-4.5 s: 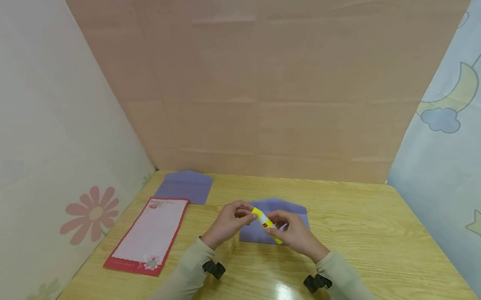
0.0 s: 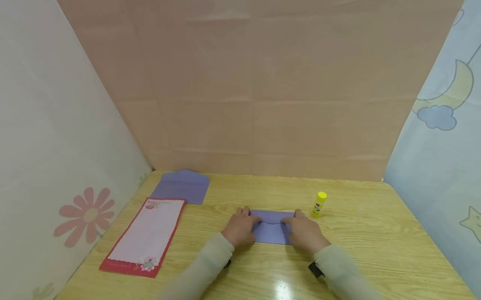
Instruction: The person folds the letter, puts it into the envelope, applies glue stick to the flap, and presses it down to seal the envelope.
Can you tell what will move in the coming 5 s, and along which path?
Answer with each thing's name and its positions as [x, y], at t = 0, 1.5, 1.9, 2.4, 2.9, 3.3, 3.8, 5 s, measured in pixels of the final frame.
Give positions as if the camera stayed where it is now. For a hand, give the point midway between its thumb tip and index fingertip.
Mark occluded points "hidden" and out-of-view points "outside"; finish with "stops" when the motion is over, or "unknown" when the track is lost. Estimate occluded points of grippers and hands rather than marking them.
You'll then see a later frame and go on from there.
purple envelope: [272, 227] [271, 227] [270, 226] [272, 227] [270, 227] [272, 227] [272, 226] [273, 195]
left hand: [260, 230] [265, 232] [254, 229] [254, 229] [262, 230] [259, 231] [254, 231] [255, 242]
right hand: [292, 231] [283, 234] [292, 232] [297, 232] [281, 235] [290, 234] [283, 247] [277, 211]

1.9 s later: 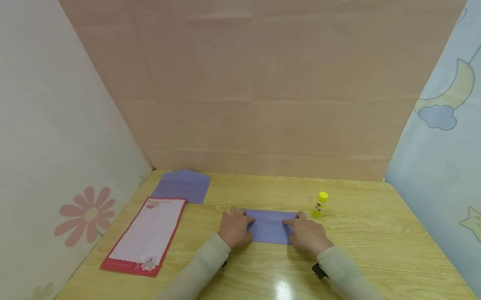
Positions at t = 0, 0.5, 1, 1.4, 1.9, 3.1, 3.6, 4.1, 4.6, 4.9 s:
purple envelope: [271, 227] [273, 227] [271, 227] [273, 227] [272, 227] [274, 193] [279, 192] stops
left hand: [255, 230] [255, 230] [262, 230] [260, 231] [255, 231] [256, 242] [239, 229] [175, 217] [143, 220] [141, 226]
right hand: [293, 233] [298, 233] [282, 235] [291, 235] [284, 248] [278, 211] [277, 212] [287, 226] [293, 230] [293, 230]

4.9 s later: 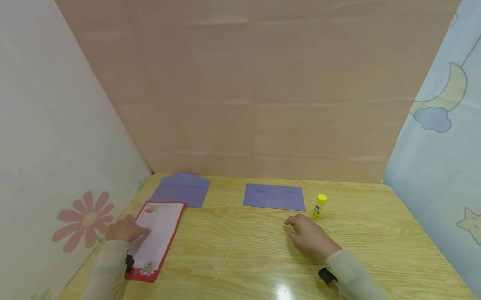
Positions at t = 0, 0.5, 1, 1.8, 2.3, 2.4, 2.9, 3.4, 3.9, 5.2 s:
red-bordered letter paper: [149, 238] [148, 238] [162, 237] [200, 223] [229, 221] [235, 221] [253, 222] [259, 220] [262, 233] [256, 244]
left hand: [139, 230] [138, 230] [142, 228] [181, 216] [208, 218] [213, 218] [231, 220] [237, 218] [237, 221] [256, 222]
right hand: [292, 233] [291, 231] [291, 232] [291, 232] [288, 230] [286, 228] [283, 221] [289, 218] [291, 218] [268, 226]

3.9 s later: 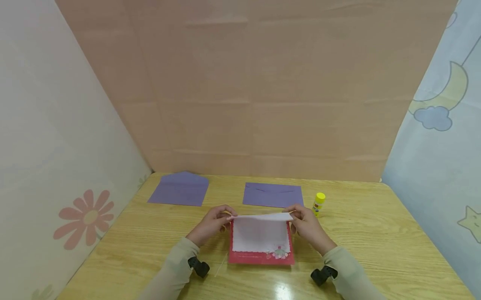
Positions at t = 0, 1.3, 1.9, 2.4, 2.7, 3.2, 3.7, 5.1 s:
red-bordered letter paper: [261, 232] [255, 242] [261, 241] [263, 242] [264, 244] [266, 238] [266, 247] [254, 235]
left hand: [237, 219] [256, 221] [255, 223] [255, 222] [258, 226] [257, 222] [263, 227] [247, 215]
right hand: [290, 216] [267, 224] [272, 221] [274, 220] [273, 221] [273, 220] [267, 230] [277, 232]

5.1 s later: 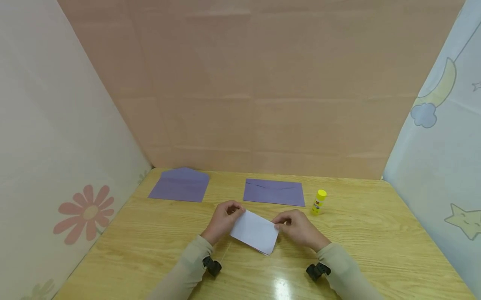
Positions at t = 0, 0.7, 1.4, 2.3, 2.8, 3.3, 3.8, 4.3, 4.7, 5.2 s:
purple envelope: [180, 185] [180, 185] [180, 186] [197, 200] [211, 208] [224, 213] [230, 217] [230, 218] [235, 221] [249, 227]
red-bordered letter paper: [255, 232] [263, 232] [272, 236] [272, 236] [272, 236] [277, 237] [281, 238] [283, 239] [283, 240] [276, 215]
left hand: [248, 212] [251, 225] [205, 206] [224, 227] [239, 238] [254, 245] [235, 224] [217, 223] [223, 228] [235, 233]
right hand: [278, 229] [279, 226] [288, 229] [287, 231] [284, 235] [285, 236] [290, 239] [294, 239] [298, 237] [295, 222]

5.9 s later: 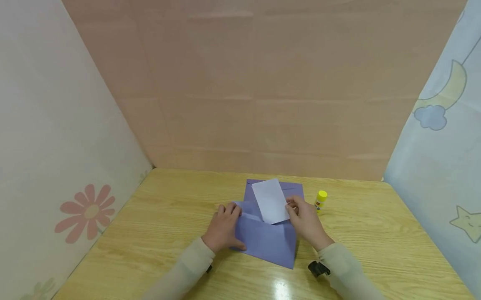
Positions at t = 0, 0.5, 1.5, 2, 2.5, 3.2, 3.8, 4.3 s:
purple envelope: [264, 234] [268, 236] [269, 232] [268, 208] [267, 209] [270, 210] [270, 217] [269, 225]
red-bordered letter paper: [271, 202] [268, 211] [268, 216] [279, 198] [277, 204] hidden hidden hidden
left hand: [246, 235] [250, 238] [252, 228] [249, 216] [249, 219] [251, 221] [250, 213] [240, 224]
right hand: [290, 206] [285, 211] [278, 228] [285, 216] [282, 213] [281, 214] [283, 214] [280, 223]

